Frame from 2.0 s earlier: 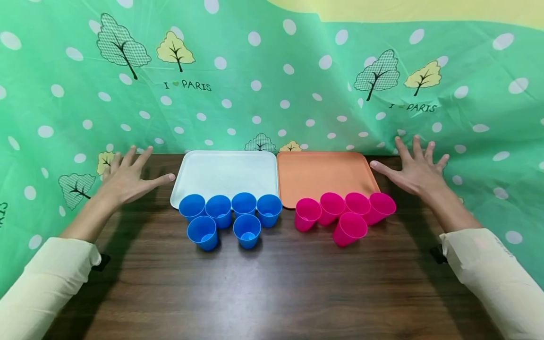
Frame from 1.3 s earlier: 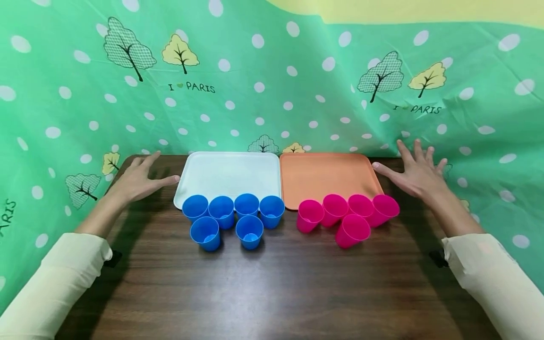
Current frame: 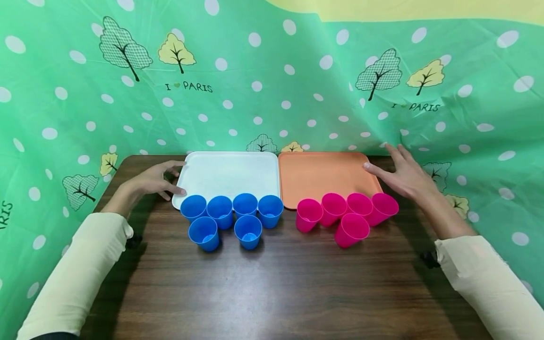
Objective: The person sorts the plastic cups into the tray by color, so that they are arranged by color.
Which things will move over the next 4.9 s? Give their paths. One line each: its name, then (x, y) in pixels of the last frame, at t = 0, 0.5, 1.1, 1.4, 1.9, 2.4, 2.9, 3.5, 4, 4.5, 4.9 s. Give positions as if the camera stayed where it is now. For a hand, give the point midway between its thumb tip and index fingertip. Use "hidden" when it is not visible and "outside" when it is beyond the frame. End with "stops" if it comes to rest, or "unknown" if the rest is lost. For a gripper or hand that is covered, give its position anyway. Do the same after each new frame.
blue plastic cup: (270, 211) (270, 211) (270, 211) (270, 211) (270, 211) (270, 211) (270, 211) (270, 211) (272, 209) (275, 202) (275, 191)
right hand: (388, 153) (381, 154) (363, 153) (349, 153) (322, 160) (297, 173) (283, 193) (272, 209) (275, 207) (278, 199) (279, 187)

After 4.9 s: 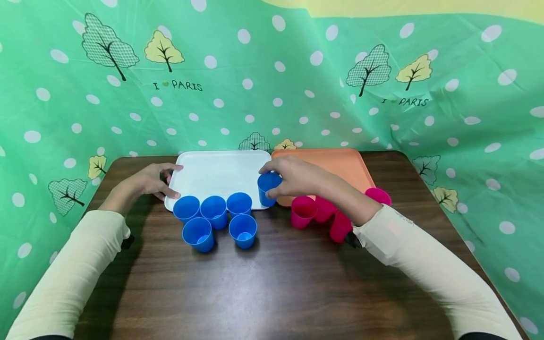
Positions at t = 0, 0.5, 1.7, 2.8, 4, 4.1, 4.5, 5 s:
blue plastic cup: (269, 189) (264, 174) (254, 156) (244, 151) (246, 151) stops
right hand: (272, 185) (268, 170) (257, 149) (248, 145) (252, 141) (252, 142) (247, 153) (245, 173)

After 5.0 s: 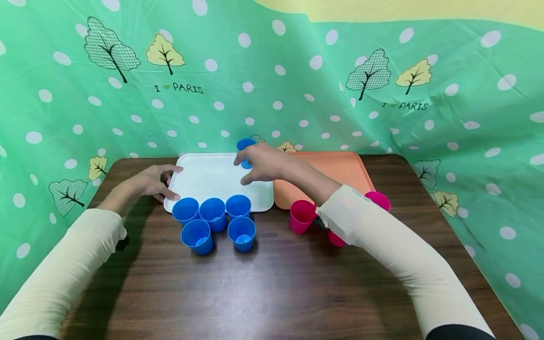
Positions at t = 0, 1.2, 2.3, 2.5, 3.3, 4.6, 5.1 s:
blue plastic cup: (238, 207) (238, 208) (237, 194) (235, 185) (231, 166) (225, 158) (223, 155)
right hand: (244, 175) (245, 212) (242, 190) (240, 180) (235, 161) (227, 154) (230, 151)

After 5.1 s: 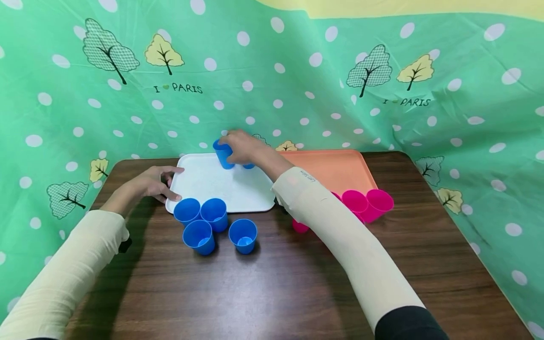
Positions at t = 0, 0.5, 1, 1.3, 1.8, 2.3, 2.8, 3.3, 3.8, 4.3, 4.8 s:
blue plastic cup: (215, 214) (215, 214) (215, 214) (215, 214) (215, 214) (215, 214) (214, 214) (214, 213) (215, 203) (226, 180) (227, 176)
right hand: (230, 151) (234, 151) (229, 163) (222, 178) (211, 202) (212, 211) (215, 212) (216, 212) (217, 201) (229, 176) (231, 169)

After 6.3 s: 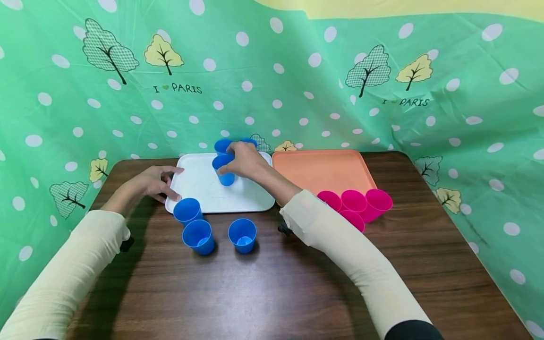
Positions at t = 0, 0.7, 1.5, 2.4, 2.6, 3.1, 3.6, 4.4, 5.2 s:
blue plastic cup: (188, 211) (188, 211) (188, 211) (188, 211) (188, 211) (186, 212) (186, 211) (187, 207) (200, 197)
right hand: (229, 160) (232, 157) (212, 171) (188, 204) (186, 205) (186, 207) (183, 212) (186, 205) (203, 191)

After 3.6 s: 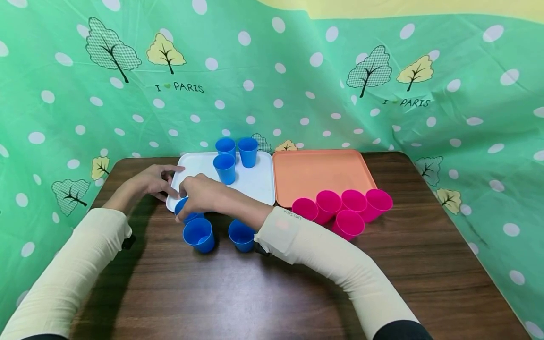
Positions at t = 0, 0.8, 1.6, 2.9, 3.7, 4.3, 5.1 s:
blue plastic cup: (187, 210) (189, 206) (202, 195) (240, 181) (247, 171) stops
right hand: (184, 210) (187, 203) (204, 190) (243, 174) (249, 163) (248, 160) (245, 161)

